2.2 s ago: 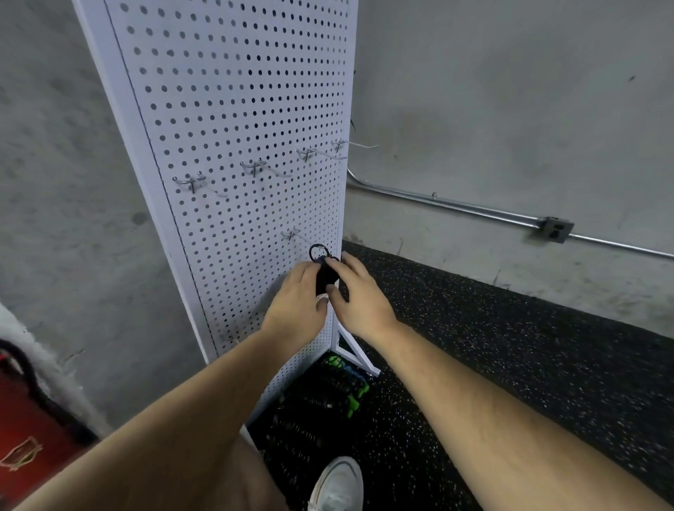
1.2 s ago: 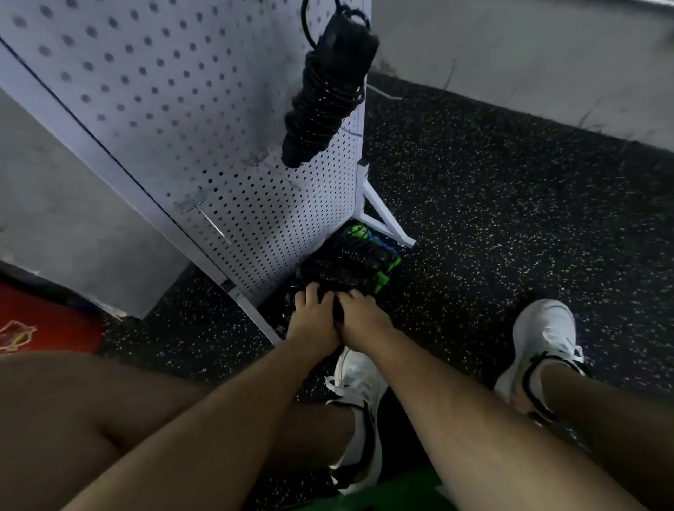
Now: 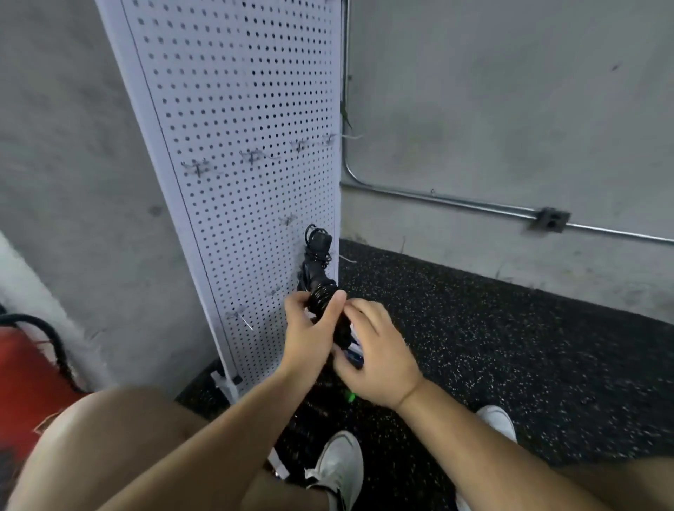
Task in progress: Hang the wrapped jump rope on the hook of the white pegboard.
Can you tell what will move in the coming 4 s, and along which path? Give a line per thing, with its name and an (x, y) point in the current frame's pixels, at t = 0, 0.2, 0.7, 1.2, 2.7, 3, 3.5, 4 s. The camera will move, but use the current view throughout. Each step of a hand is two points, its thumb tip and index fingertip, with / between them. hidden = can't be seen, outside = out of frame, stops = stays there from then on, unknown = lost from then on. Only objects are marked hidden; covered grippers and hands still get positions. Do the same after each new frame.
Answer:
black wrapped jump rope: (325, 303) (304, 265) (240, 145) (222, 5) (190, 79) stops
left hand: (342, 293)/(318, 292) (309, 265)/(286, 259) (187, 111)/(183, 53) outside (304, 368)/(301, 339) (308, 406)/(302, 381) (313, 390)/(307, 371) (323, 339)/(314, 344)
right hand: (338, 341)/(344, 305) (330, 263)/(335, 233) (212, 104)/(246, 54) outside (312, 358)/(313, 339) (323, 396)/(326, 373) (323, 391)/(326, 374) (331, 376)/(322, 348)

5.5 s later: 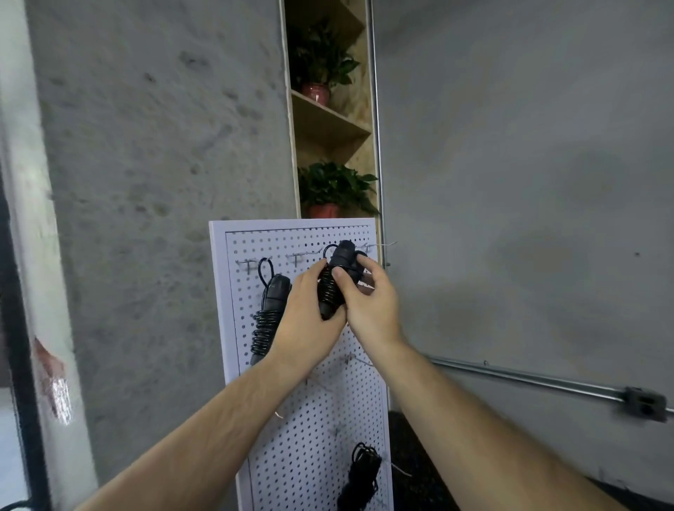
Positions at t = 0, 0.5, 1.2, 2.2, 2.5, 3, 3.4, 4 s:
black wrapped jump rope: (338, 278) (337, 277) (333, 277) (313, 307) stops
left hand: (347, 300)/(333, 264) (342, 301)/(330, 263) (333, 306)/(318, 268) (370, 480)/(360, 423) outside outside outside outside
right hand: (336, 270)/(353, 255) (335, 269)/(347, 255) (325, 273)/(338, 256) (373, 466)/(368, 431) outside outside outside outside

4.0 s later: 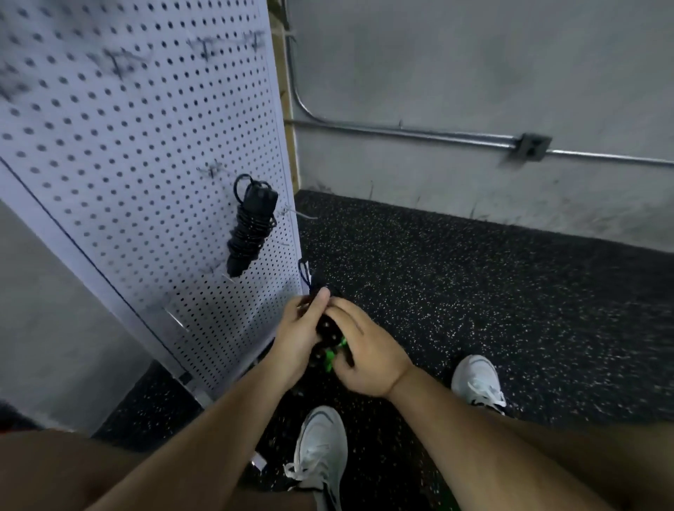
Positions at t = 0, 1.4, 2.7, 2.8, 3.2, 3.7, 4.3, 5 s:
black wrapped jump rope: (324, 321) outside outside stops
black wrapped jump rope: hidden hidden hidden hidden hidden hidden (294, 371) (324, 322)
left hand: (330, 293)/(329, 301) outside (312, 267)/(295, 213) (321, 314)/(307, 267) (310, 372)/(300, 339) (305, 373)/(298, 353) (283, 385)/(280, 366) (328, 310)/(326, 310)
right hand: (339, 347)/(324, 302) outside (316, 261)/(305, 226) (328, 304)/(314, 272) (330, 355)/(324, 329) (303, 367)/(307, 347) (300, 371)/(325, 357) (326, 348)/(331, 318)

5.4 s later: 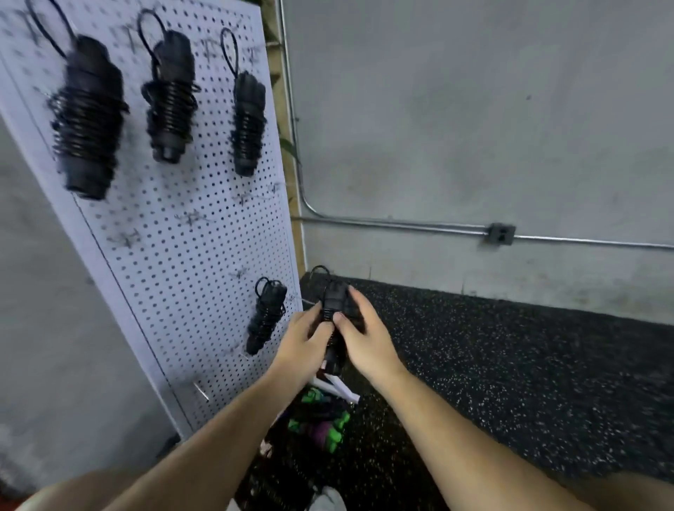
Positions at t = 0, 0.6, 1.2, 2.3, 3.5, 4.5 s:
black wrapped jump rope: (335, 321) (324, 139) (304, 87) (289, 112) stops
black wrapped jump rope: hidden hidden hidden hidden (279, 494) (310, 409)
left hand: (332, 313)/(334, 297) (312, 169)/(301, 102) (297, 117)/(289, 64) (321, 279)/(314, 239) (274, 504)/(266, 479) (305, 436)/(295, 412)
right hand: (337, 312)/(347, 283) (309, 110)/(331, 79) (296, 67)/(308, 51) (328, 272)/(324, 241) (278, 500)/(285, 468) (298, 422)/(301, 414)

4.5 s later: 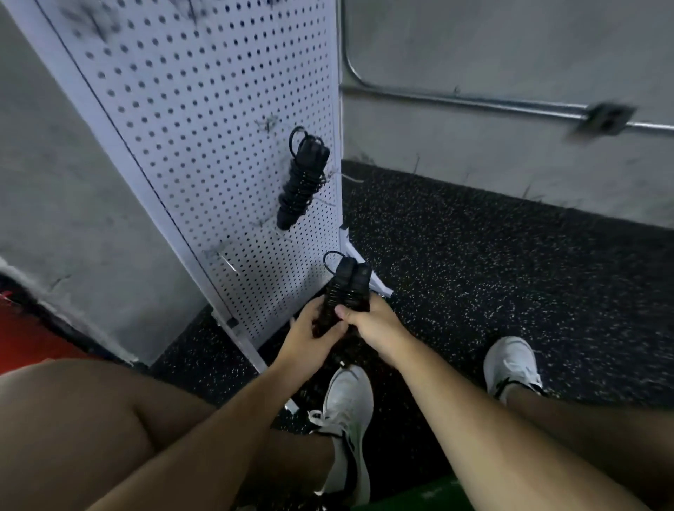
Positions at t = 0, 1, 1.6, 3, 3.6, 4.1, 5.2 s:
black wrapped jump rope: (343, 298) (226, 106) (162, 121) (166, 157) stops
black wrapped jump rope: hidden hidden hidden hidden (330, 340) (346, 305) (281, 113)
left hand: (343, 323)/(333, 298) (195, 193)/(145, 61) (141, 203)/(98, 103) (323, 356)/(317, 323) (326, 349)/(321, 322) (342, 328)/(339, 281) (278, 126)/(255, 47)
right hand: (335, 309)/(339, 300) (177, 176)/outside (120, 178)/(114, 44) (337, 350)/(337, 327) (327, 343)/(340, 318) (344, 335)/(343, 287) (305, 128)/(264, 42)

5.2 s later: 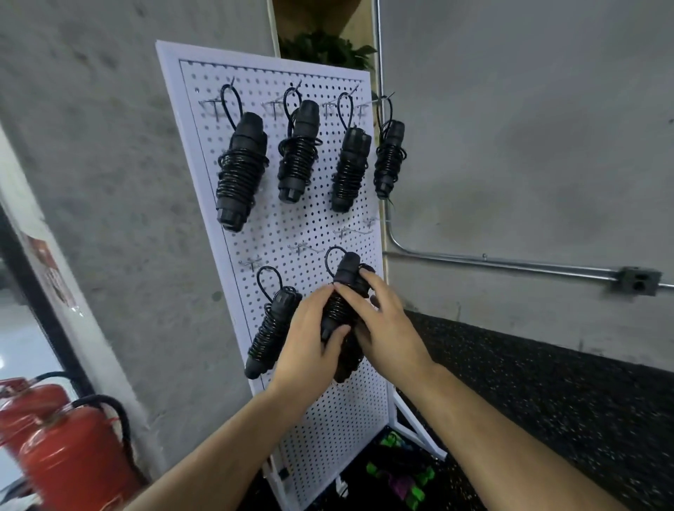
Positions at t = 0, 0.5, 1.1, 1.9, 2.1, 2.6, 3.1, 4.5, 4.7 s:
black wrapped jump rope: (343, 298) (329, 292) (315, 298) stops
black wrapped jump rope: hidden hidden hidden hidden outside outside (369, 485) (382, 260) (374, 264)
left hand: (345, 325)/(336, 286) (330, 318)/(315, 282) (343, 382)/(340, 352) outside/(369, 493) outside outside (369, 497)/(367, 478) (376, 271)/(374, 247) (367, 275)/(367, 255)
right hand: (361, 320)/(341, 281) (343, 315)/(323, 281) (357, 382)/(351, 348) outside/(386, 492) outside outside (368, 505)/(381, 475) (384, 293)/(384, 246) (378, 297)/(373, 249)

